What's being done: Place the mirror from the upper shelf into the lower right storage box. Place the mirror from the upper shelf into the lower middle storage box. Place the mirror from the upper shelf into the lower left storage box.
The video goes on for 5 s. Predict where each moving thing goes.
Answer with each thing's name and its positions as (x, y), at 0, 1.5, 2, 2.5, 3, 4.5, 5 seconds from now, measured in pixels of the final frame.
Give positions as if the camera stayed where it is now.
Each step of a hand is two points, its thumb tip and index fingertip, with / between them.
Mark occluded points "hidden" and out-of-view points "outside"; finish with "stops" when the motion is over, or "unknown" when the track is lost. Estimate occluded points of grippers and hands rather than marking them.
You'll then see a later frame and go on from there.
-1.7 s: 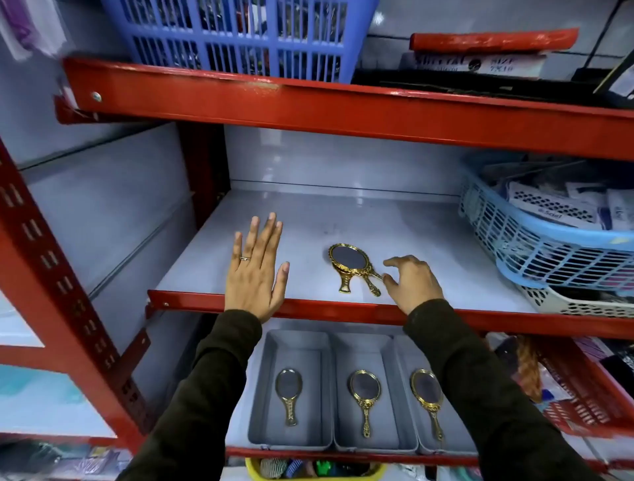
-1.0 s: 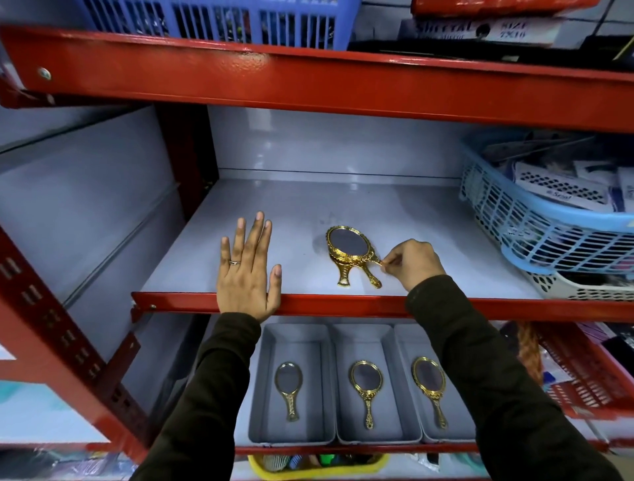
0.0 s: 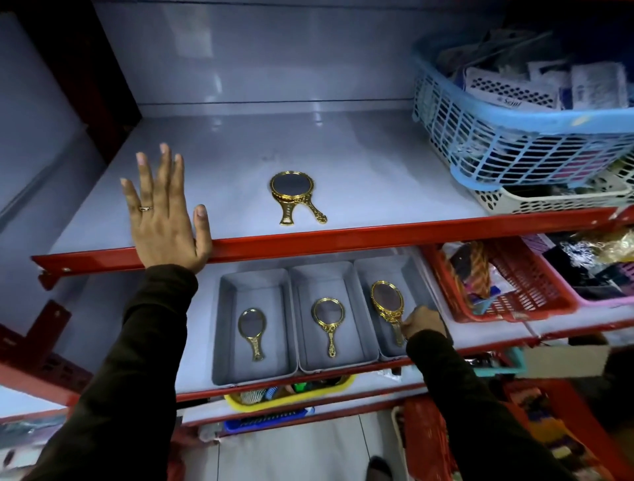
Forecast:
round gold hand mirror: (295, 188) (289, 186) (290, 171) (329, 312) (328, 312) (332, 315) (332, 315)
small gold hand mirror: (287, 210) (287, 210) (287, 210) (287, 210) (287, 210) (265, 284) (249, 323)
right hand: (403, 326)/(411, 326) (305, 206)/(322, 208) (314, 217)/(323, 215) (340, 336)/(345, 338) (334, 324)/(340, 325) (288, 311)/(284, 313) (251, 339)/(265, 335)

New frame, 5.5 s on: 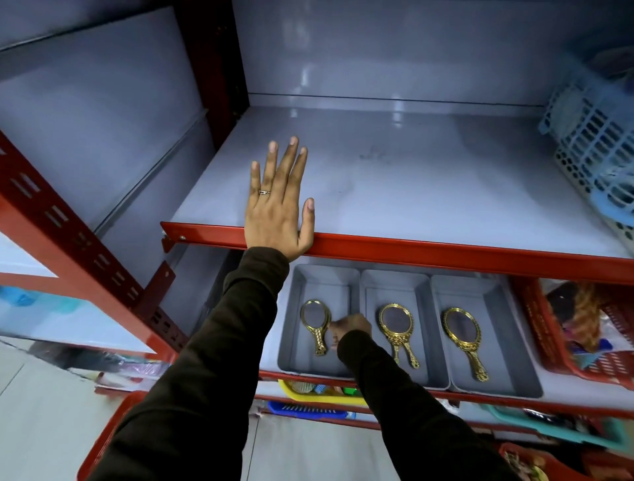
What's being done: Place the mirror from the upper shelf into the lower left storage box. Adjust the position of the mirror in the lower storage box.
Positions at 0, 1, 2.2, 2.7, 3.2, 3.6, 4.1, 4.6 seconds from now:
left hand: (307, 196)/(296, 148) (477, 335)/(469, 315) (459, 336)/(470, 357) (459, 316)/(453, 329) (456, 307)/(462, 319) (378, 312)/(378, 326) (377, 325)/(388, 341) (370, 322)/(375, 332)
right hand: (327, 326)/(333, 332) (498, 344)/(495, 346) (494, 345)/(488, 363) (490, 323)/(484, 340) (505, 304)/(491, 317) (423, 310)/(411, 326) (414, 332)/(405, 345) (425, 322)/(414, 340)

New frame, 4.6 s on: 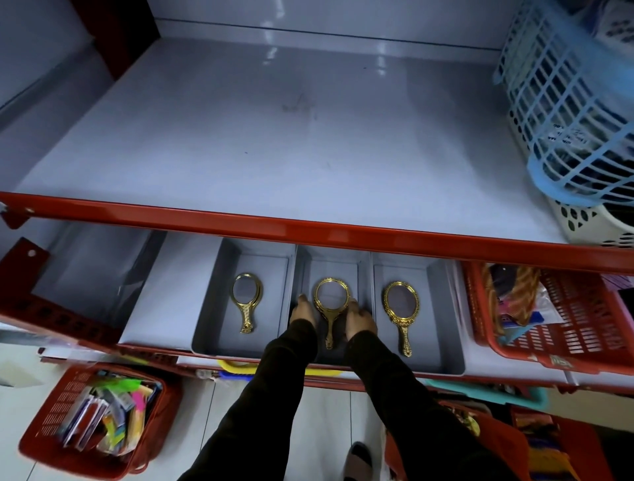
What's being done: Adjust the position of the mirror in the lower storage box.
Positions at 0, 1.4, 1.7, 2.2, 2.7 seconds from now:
small gold hand mirror: (246, 296) (248, 293) (249, 295) (246, 295) (225, 317)
left hand: (303, 297)/(311, 306) (228, 287)/(243, 300) (227, 279)/(240, 298) (225, 276)/(240, 291) (216, 288)/(232, 288)
right hand: (354, 300)/(344, 317) (257, 297)/(242, 310) (270, 289)/(257, 307) (268, 284)/(257, 299) (262, 287)/(247, 302)

